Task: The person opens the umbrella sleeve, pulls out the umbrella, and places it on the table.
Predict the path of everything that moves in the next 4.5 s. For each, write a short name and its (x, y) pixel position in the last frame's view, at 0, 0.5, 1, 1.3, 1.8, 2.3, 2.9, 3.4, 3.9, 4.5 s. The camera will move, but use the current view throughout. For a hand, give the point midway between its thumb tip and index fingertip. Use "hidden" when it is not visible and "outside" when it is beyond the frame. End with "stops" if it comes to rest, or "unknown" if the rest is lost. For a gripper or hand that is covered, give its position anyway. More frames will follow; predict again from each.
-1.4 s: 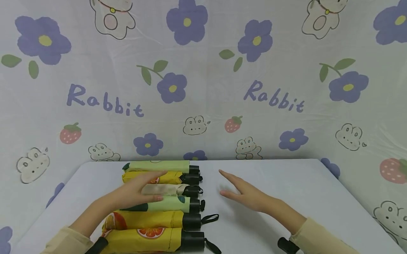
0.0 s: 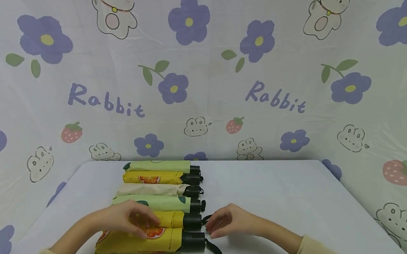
left hand: (161, 219) (159, 221) (158, 222) (159, 224) (158, 224) (159, 225) (158, 226) (158, 227) (157, 226) (159, 229)
right hand: (213, 221) (207, 226) (204, 227) stops

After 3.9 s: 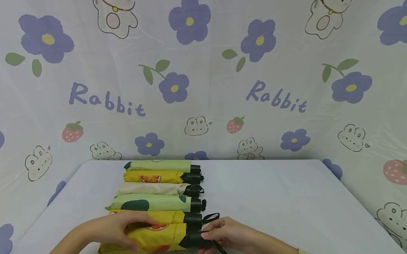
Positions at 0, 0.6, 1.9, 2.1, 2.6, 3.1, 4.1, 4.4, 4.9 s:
black and yellow folded umbrella: (192, 239) (192, 240) (195, 235) (198, 233) (206, 231) (212, 230) (218, 228) (221, 227) (230, 224)
right hand: (204, 227) (203, 227) (206, 218) (210, 217) (221, 214) (229, 212) (241, 209) (247, 207) (257, 205)

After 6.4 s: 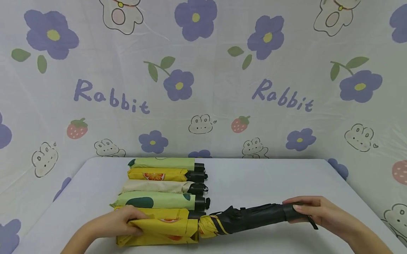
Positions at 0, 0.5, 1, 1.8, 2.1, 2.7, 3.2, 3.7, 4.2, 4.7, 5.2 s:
black and yellow folded umbrella: (251, 218) (266, 213) (277, 214) (278, 220) stops
left hand: (156, 223) (158, 221) (158, 220) (158, 220) (158, 220) (158, 220) (159, 220) (159, 219) (158, 220) (158, 210) (160, 199)
right hand: (286, 198) (299, 196) (307, 199) (306, 207) (306, 209) (305, 208) (305, 208) (308, 211) (308, 208) (307, 201) (292, 189)

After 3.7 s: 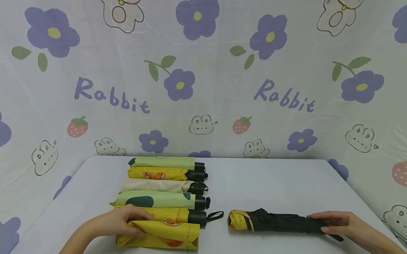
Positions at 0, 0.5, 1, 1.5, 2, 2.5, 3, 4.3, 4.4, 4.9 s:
left hand: (159, 219) (158, 219) (158, 209) (160, 199) stops
right hand: (308, 211) (307, 209) (307, 201) (292, 189) (267, 179) (240, 182) (220, 191) (201, 206) stops

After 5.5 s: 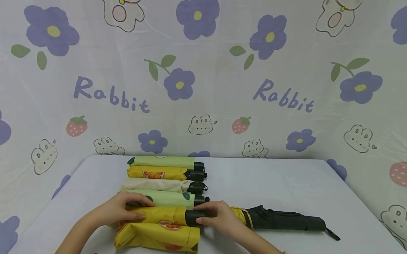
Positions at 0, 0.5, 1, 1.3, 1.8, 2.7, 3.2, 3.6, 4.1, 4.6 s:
black and yellow folded umbrella: (195, 218) (193, 215) (192, 212) (194, 211) (198, 210) (209, 208) (213, 207) (217, 206) (223, 205) (228, 203)
right hand: (198, 206) (198, 202) (198, 199) (199, 198) (203, 197) (219, 193) (227, 189) (230, 189) (239, 186) (248, 182)

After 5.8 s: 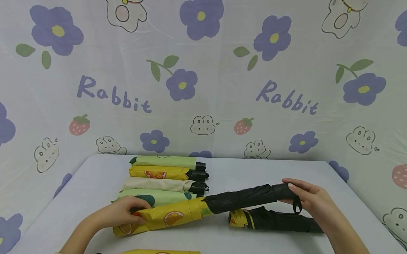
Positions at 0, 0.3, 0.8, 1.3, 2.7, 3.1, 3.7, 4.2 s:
black and yellow folded umbrella: (248, 198) (256, 196) (270, 195) (275, 198) (276, 207) stops
left hand: (159, 209) (159, 210) (159, 209) (159, 209) (159, 209) (159, 209) (159, 208) (158, 201)
right hand: (281, 177) (290, 177) (302, 179) (306, 182) (304, 197) (304, 195) (309, 185) (302, 177)

